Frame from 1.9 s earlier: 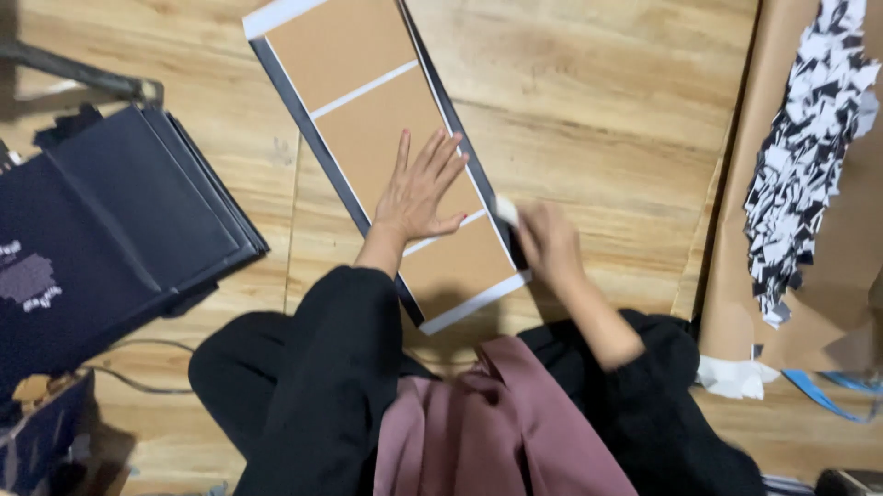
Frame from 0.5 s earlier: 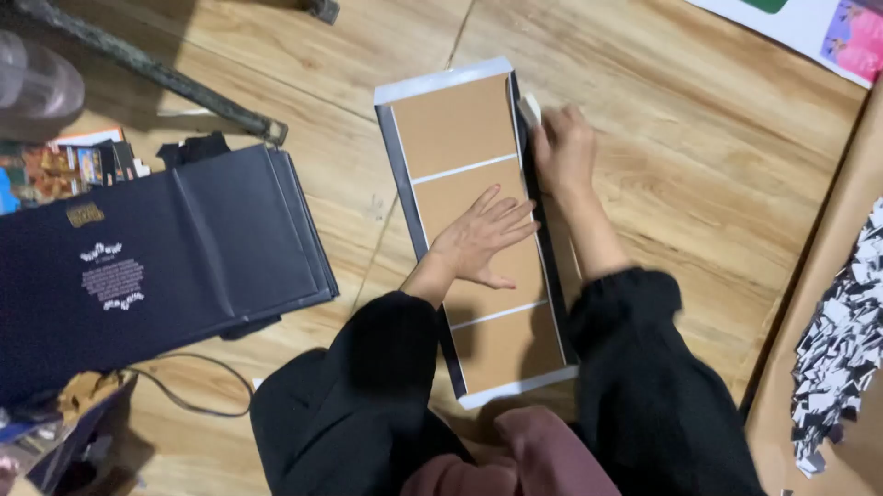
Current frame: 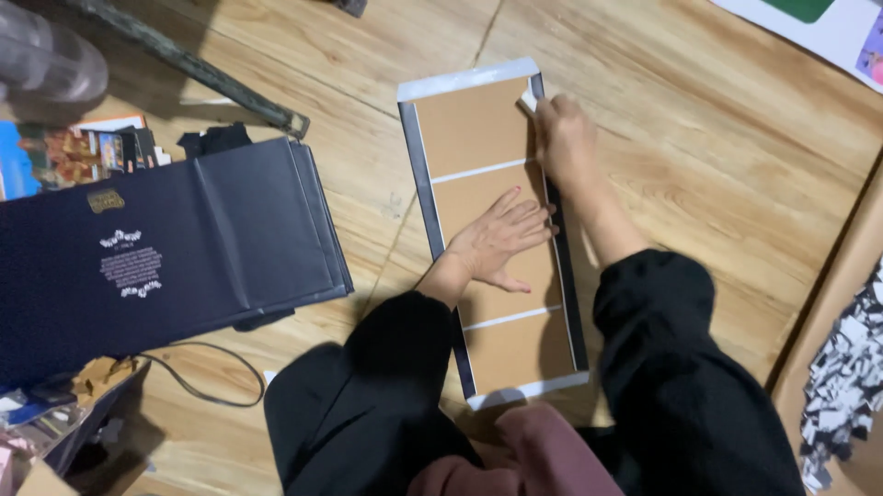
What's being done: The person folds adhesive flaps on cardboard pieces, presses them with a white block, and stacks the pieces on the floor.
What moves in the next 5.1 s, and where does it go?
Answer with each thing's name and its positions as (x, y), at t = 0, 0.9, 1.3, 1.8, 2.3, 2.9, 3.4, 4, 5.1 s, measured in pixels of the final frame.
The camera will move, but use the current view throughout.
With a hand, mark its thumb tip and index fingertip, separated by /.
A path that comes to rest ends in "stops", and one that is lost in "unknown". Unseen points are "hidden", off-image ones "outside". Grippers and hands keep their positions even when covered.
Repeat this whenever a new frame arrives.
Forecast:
brown cardboard panel with navy cover: (491, 237) (491, 241) (493, 235) (501, 235) (486, 207) (488, 237) (486, 241) (551, 256) (525, 276)
white block: (531, 105) (541, 169) (566, 332) (577, 329) (619, 340) (761, 366) (827, 366) (827, 366) (778, 326)
left hand: (529, 295)/(554, 230) (532, 295)/(555, 232) (535, 298)/(572, 230) (545, 321)/(571, 252) (551, 333)/(582, 286) (594, 310)/(589, 264) (535, 336)/(547, 268) (611, 333)/(605, 278) (628, 331)/(669, 293)
right hand: (545, 120)/(539, 104) (550, 176)/(548, 181) (571, 346)/(569, 341) (587, 335)/(578, 323) (623, 350)/(624, 343) (688, 340)/(717, 323) (580, 317)/(614, 308) (625, 358)/(655, 334) (768, 322)/(770, 326)

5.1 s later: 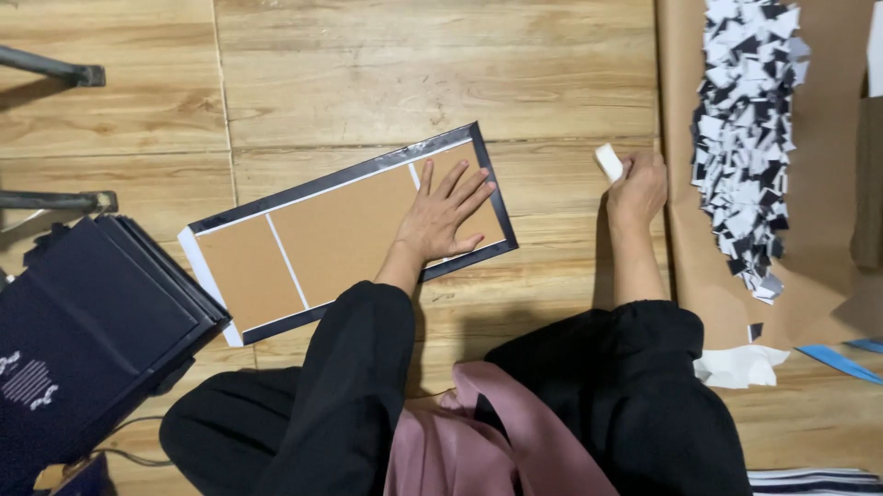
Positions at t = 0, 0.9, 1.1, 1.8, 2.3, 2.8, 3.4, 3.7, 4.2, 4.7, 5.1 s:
brown cardboard panel with navy cover: (352, 234) (351, 234) (350, 234) (348, 235) (346, 232) (344, 237) (346, 238) (348, 239) (316, 65) (371, 208) (352, 216)
white block: (611, 164) (591, 163) (562, 154) (467, 129) (510, 254) (472, 168) (501, 241) (582, 244) (656, 231) stops
left hand: (480, 238)/(495, 185) (479, 233)/(492, 184) (479, 234)/(492, 183) (479, 233)/(490, 184) (479, 236)/(482, 167) (477, 238)/(458, 154) (427, 228)/(396, 150) (420, 205)/(399, 150) (154, 27)/outside (356, 248)/(292, 255) (478, 238)/(516, 203)
right hand: (625, 164)/(630, 166) (590, 140)/(618, 127) (587, 152)/(611, 126) (480, 137)/(472, 127) (520, 257)/(512, 250) (485, 173)/(486, 179) (515, 248)/(516, 252) (582, 266)/(593, 245) (624, 229)/(544, 237) (493, 229)/(520, 212) (490, 233)/(499, 219)

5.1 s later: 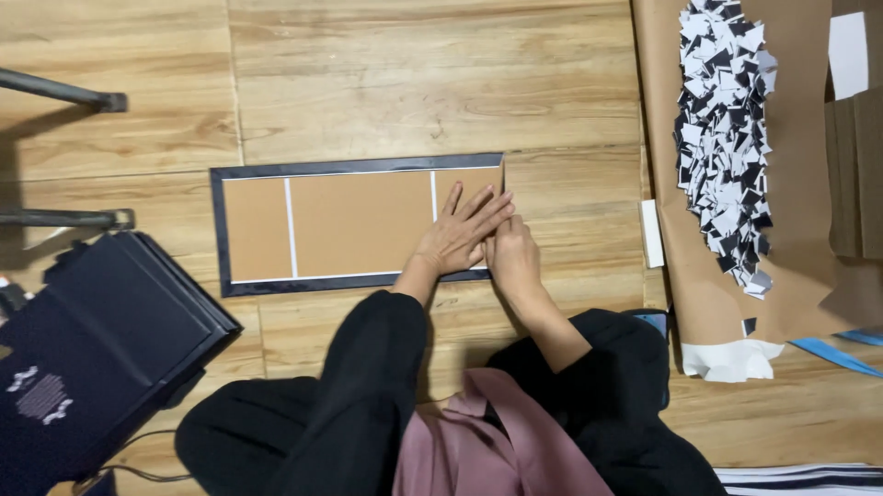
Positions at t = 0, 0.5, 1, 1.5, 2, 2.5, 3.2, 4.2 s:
brown cardboard panel with navy cover: (362, 225) (351, 225) (351, 226) (351, 227) (349, 228) (352, 231) (351, 224) (386, 217)
white block: (651, 233) (639, 221) (517, 159) (499, 233) (493, 271) (490, 232) (491, 261) (420, 223)
left hand: (481, 244)/(517, 209) (473, 241)/(497, 209) (475, 239)/(495, 209) (475, 238)/(492, 206) (474, 240)/(489, 202) (446, 209)/(427, 164) (448, 208)/(431, 164) (408, 273)/(392, 230)
right hand: (494, 239)/(501, 225) (644, 232)/(649, 227) (512, 169)/(517, 163) (510, 239)/(506, 229) (505, 277)/(504, 263) (499, 233)/(505, 236) (504, 271)/(506, 271) (436, 225)/(440, 226)

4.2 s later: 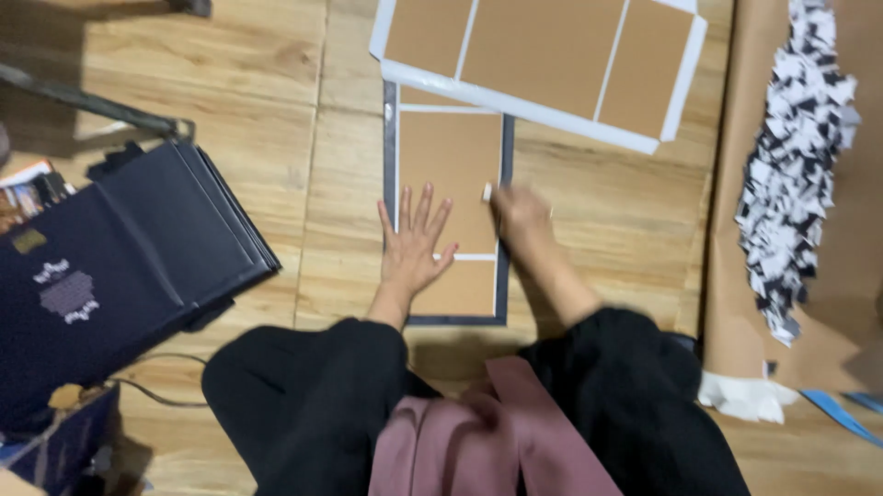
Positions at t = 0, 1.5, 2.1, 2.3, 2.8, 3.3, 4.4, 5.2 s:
brown cardboard panel with navy cover: (447, 183) (463, 181) (465, 241) (427, 251) (373, 233) (38, 305) (87, 290) (87, 290)
brown cardboard panel with white flaps: (538, 48) (538, 48) (538, 48) (538, 48) (538, 48) (538, 48) (464, 121) (417, 166)
white block: (491, 194) (624, 275) stops
left hand: (456, 244)/(452, 198) (420, 231)/(390, 217) (410, 262)/(401, 259) (251, 228)/(337, 204) (264, 247)/(269, 237) outside (466, 150)/(461, 99) (420, 157)/(440, 120)
right hand: (495, 201)/(498, 204) (513, 273)/(539, 263) (553, 301)/(551, 257) (562, 309)/(543, 301) (488, 319)/(474, 308) (151, 321)/(135, 321) (479, 176)/(497, 131) (489, 245)/(523, 216)

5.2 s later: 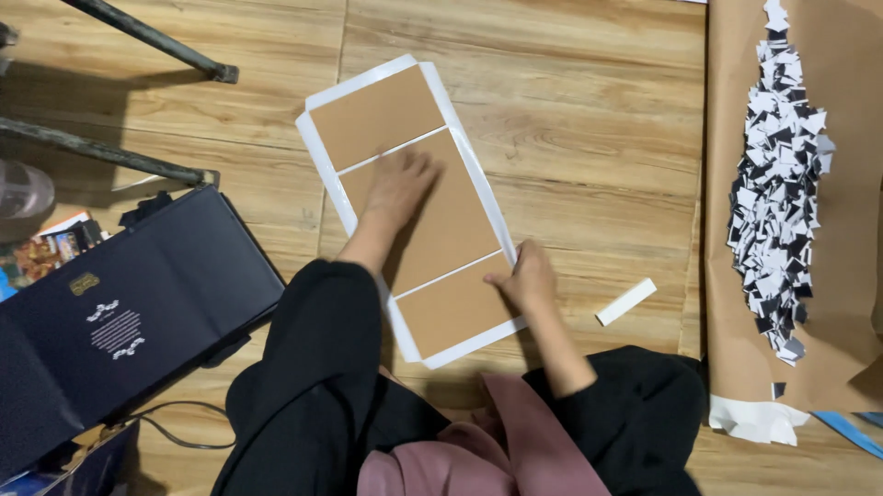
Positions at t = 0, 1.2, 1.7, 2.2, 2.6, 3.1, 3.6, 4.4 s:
brown cardboard panel with white flaps: (417, 211) (399, 218) (392, 215) (390, 224) (391, 223) (395, 229) (396, 236) (388, 214)
white block: (625, 302) (493, 229) (498, 320) (435, 143) (435, 125) (420, 119) (408, 144) (404, 78)
left hand: (419, 202)/(437, 170) (456, 249)/(464, 212) (455, 248)/(462, 204) (454, 252)/(455, 213) (453, 246)/(454, 207) (445, 225)/(444, 187) (453, 213)/(459, 187) (441, 201)/(440, 168)
right hand: (486, 282)/(516, 254) (500, 233)/(496, 219) (502, 317)/(504, 316) (439, 158)/(447, 156) (435, 133)/(446, 131) (422, 122)/(433, 121) (417, 137)/(425, 133) (414, 98)/(423, 98)

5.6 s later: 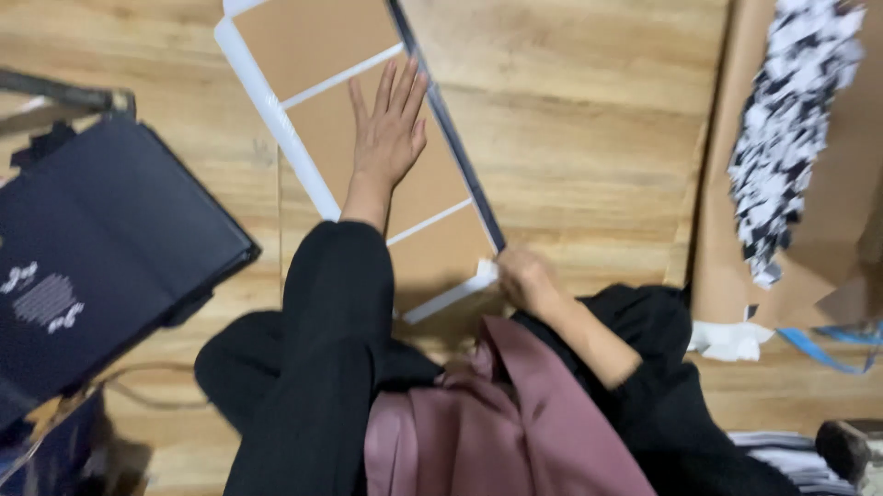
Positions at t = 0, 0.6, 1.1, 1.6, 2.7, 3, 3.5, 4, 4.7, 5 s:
brown cardboard panel with white flaps: (366, 145) (366, 144) (366, 153) (369, 142) (366, 147) (373, 148) (567, 92) (433, 164) (410, 141) (400, 146)
white block: (490, 271) (472, 226) outside (485, 206) (474, 217) (551, 226) (690, 204) stops
left hand: (421, 119)/(426, 73) (408, 123)/(426, 77) (415, 114)/(418, 104) (390, 113)/(405, 70) (414, 150)/(403, 92) (441, 189)/(475, 157) (530, 97)/(518, 75) (396, 165)/(334, 100) (444, 167)/(472, 87) (439, 142)/(450, 80)
right hand: (500, 259)/(506, 268) (481, 221)/(484, 228) outside (491, 218)/(492, 222) (480, 222)/(483, 224) (556, 240)/(565, 231) (650, 203)/(603, 181) (501, 198)/(516, 177) (529, 243)/(538, 215) (537, 244)/(527, 209)

